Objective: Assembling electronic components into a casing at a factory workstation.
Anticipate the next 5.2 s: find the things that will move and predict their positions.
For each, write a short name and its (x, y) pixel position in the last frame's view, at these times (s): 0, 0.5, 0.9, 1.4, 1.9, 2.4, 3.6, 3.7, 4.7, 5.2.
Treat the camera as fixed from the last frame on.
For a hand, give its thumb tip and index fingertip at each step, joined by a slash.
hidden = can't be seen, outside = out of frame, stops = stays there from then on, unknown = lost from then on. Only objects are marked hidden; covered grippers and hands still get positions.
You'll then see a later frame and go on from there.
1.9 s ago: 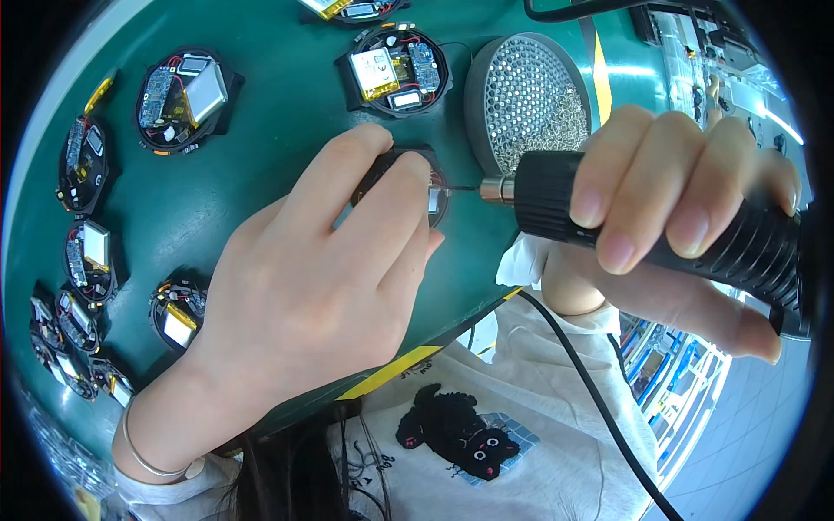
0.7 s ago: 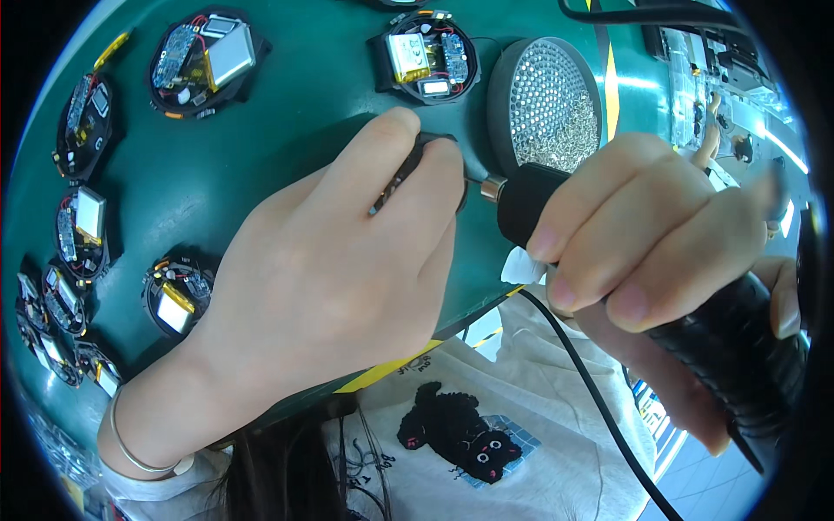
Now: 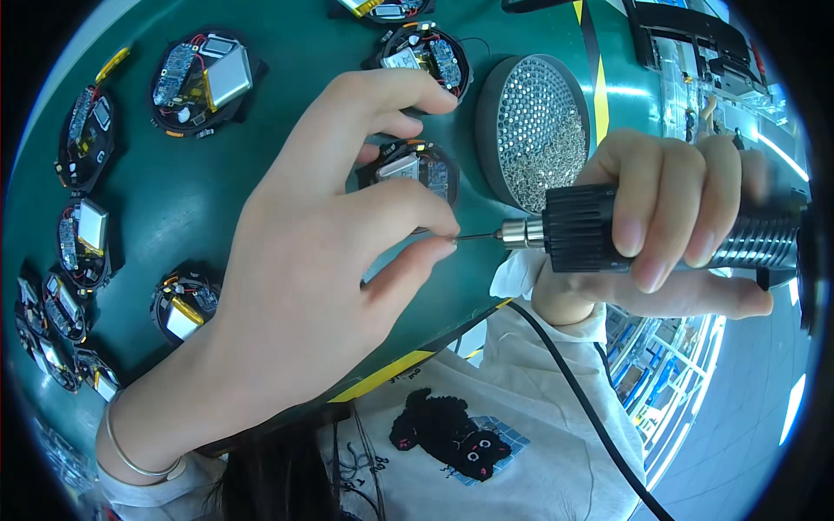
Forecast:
black electric screwdriver: (658, 232) (656, 234) (650, 250) (659, 248) (646, 240) (628, 248) (646, 217) (647, 221) (638, 242) (624, 208)
left hand: (409, 245)/(439, 223) (410, 246)/(432, 232) (411, 254)/(438, 239) (415, 256)/(437, 243) (413, 252)/(433, 195) (400, 238)/(419, 184) (393, 236)/(429, 177) (393, 235)/(430, 177) (401, 231)/(428, 205) (407, 227)/(444, 120)
right hand: (760, 337)/(761, 222) (763, 340)/(766, 216) (770, 343)/(763, 220) (780, 317)/(762, 222) (744, 388)/(761, 257) (690, 427)/(746, 282) (727, 382)/(766, 225) (727, 382)/(765, 226) (745, 363)/(760, 233) (703, 386)/(760, 215)

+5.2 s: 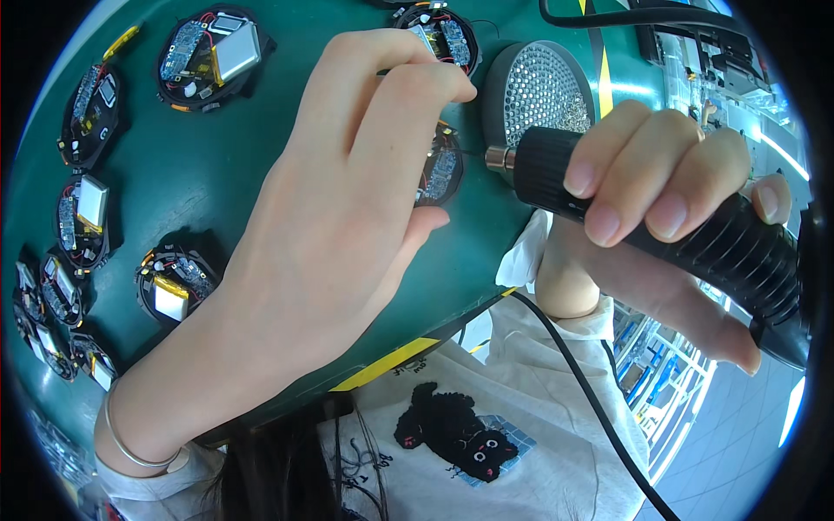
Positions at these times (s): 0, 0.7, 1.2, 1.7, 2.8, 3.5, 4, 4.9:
black electric screwdriver: (652, 206) (682, 173) (708, 169) (697, 164) (676, 235) (639, 260) (673, 207) (660, 243)
round black casing with CE-marked battery: (420, 163) (425, 100) (423, 10) stops
round black casing with silver battery: hidden (348, 309) (346, 297) (425, 183) (435, 180) (430, 181) (428, 189) (428, 189)
round black casing with yellow-taped labeled battery: (434, 40) (454, 26) outside outside hidden hidden hidden hidden
left hand: (423, 215)/(470, 103) (395, 156)/(426, 110) (315, 352)/(351, 314) (378, 233)/(434, 168) (406, 242)/(430, 180) (403, 247)/(427, 182) (421, 211)/(477, 173) (434, 239)/(445, 217)
right hand: (716, 394)/(788, 223) (748, 323)/(781, 181) (754, 259)/(775, 142) unknown

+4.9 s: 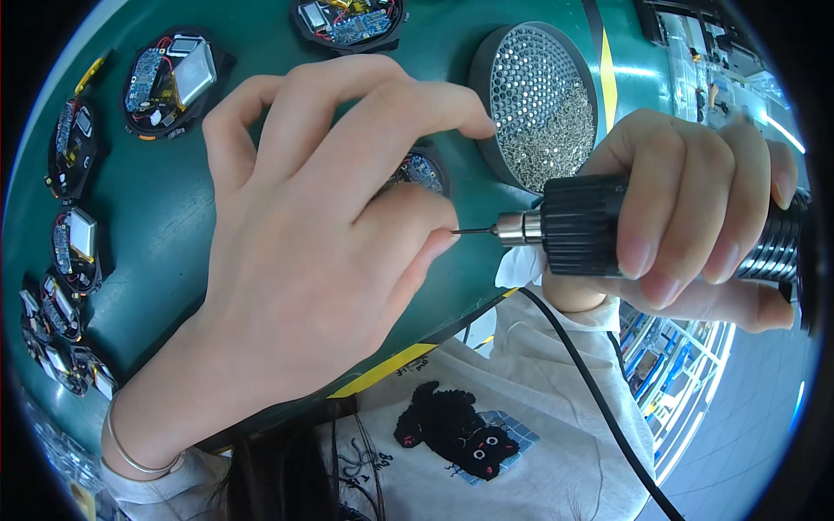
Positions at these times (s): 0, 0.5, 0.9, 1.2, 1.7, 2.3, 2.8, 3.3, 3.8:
black electric screwdriver: (658, 232) (660, 246) (641, 276) (656, 262) (694, 142) (681, 125) (660, 218) (667, 220) (636, 245)
left hand: (414, 242)/(422, 220) (407, 245)/(426, 178) (409, 254)/(428, 188) (392, 247)/(418, 178) (368, 236)/(429, 162) (356, 212)/(424, 133) (386, 232)/(442, 131) (386, 233)/(445, 132) (337, 187)/(396, 130)

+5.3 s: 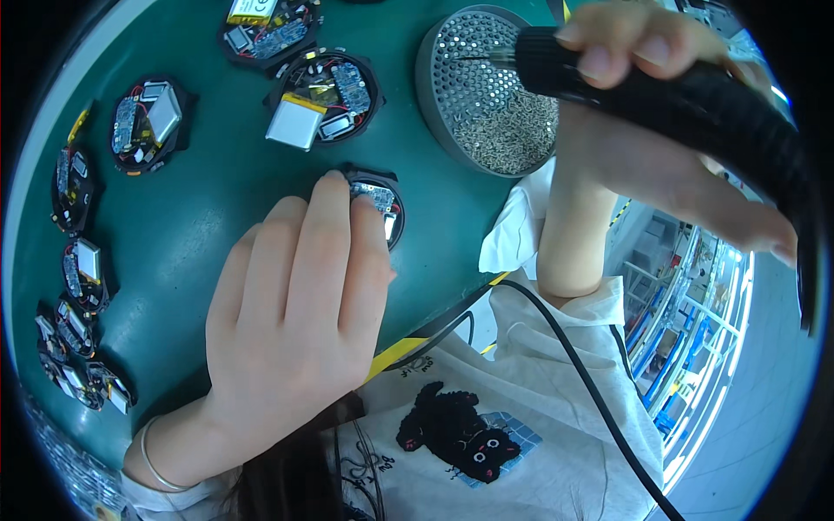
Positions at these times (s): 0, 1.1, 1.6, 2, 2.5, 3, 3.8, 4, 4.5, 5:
black electric screwdriver: (665, 91) (630, 250) (617, 259) (583, 288) (644, 222) (644, 239) (634, 245) (619, 251) (620, 267) (621, 290)
left hand: (349, 272)/(351, 208) (355, 286)/(374, 217) (352, 282)/(374, 217) (354, 275)/(372, 222) (381, 265)/(393, 239) (380, 271)/(392, 254) (376, 270)/(386, 248) (382, 267)/(387, 188) (368, 267)/(371, 189) (374, 276)/(369, 206)

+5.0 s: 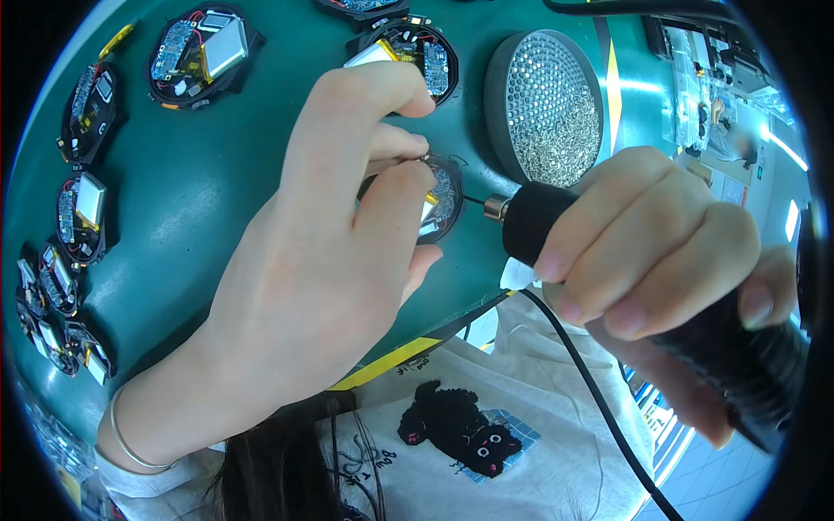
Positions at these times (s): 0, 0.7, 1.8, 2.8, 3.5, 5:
black electric screwdriver: (652, 287) (673, 243) (678, 124) (673, 264) (641, 259) (707, 204)
round black casing with silver battery: (417, 198) (415, 197) (415, 200) (431, 204) (417, 201) (441, 71)
round black casing with orange button: (202, 56) (202, 56) (202, 56) (202, 56) (202, 56) (299, 159)
round black casing with dangling battery: (90, 111) (90, 111) (90, 111) (90, 111) (90, 111) (175, 133)
round black casing with silver battery: (82, 216) (82, 216) (82, 216) (82, 216) (82, 216) (123, 206)
left hand: (406, 260)/(425, 189) (398, 244)/(427, 200) (383, 239)/(423, 198) (404, 249)/(429, 205) (397, 257)/(423, 199) (271, 276)/(274, 164)
right hand: (670, 457)/(774, 319) (714, 393)/(782, 233) (746, 252)/(768, 126) (705, 426)/(794, 265) (673, 443)/(773, 292) (747, 357)/(787, 228)

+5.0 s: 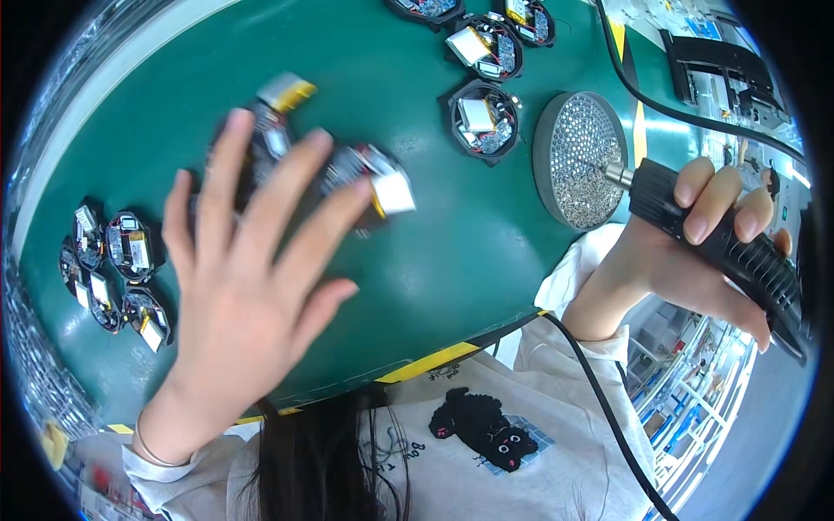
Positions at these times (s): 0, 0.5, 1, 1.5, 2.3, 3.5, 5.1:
black electric screwdriver: (710, 234) (679, 243) (653, 246) (662, 244) (686, 176) (661, 264) (693, 199)
round black casing with orange button: (365, 186) (475, 221) (463, 230) (460, 224) (447, 221) (473, 222) (456, 221)
round black casing with dangling battery: (258, 154) (346, 173) stops
round black casing with silver battery: (208, 208) (289, 247) stops
left hand: (334, 279)/(345, 189) (457, 274)/(493, 225) (434, 276)/(477, 223) (421, 275)/(467, 222) (429, 268)/(465, 213) (446, 277)/(486, 218) (435, 254)/(488, 220)
right hand: (745, 378)/(784, 253) (739, 366)/(764, 230) (714, 381)/(745, 228) (723, 385)/(759, 227) (744, 308)/(763, 174) (707, 416)/(753, 251) (737, 349)/(758, 225)

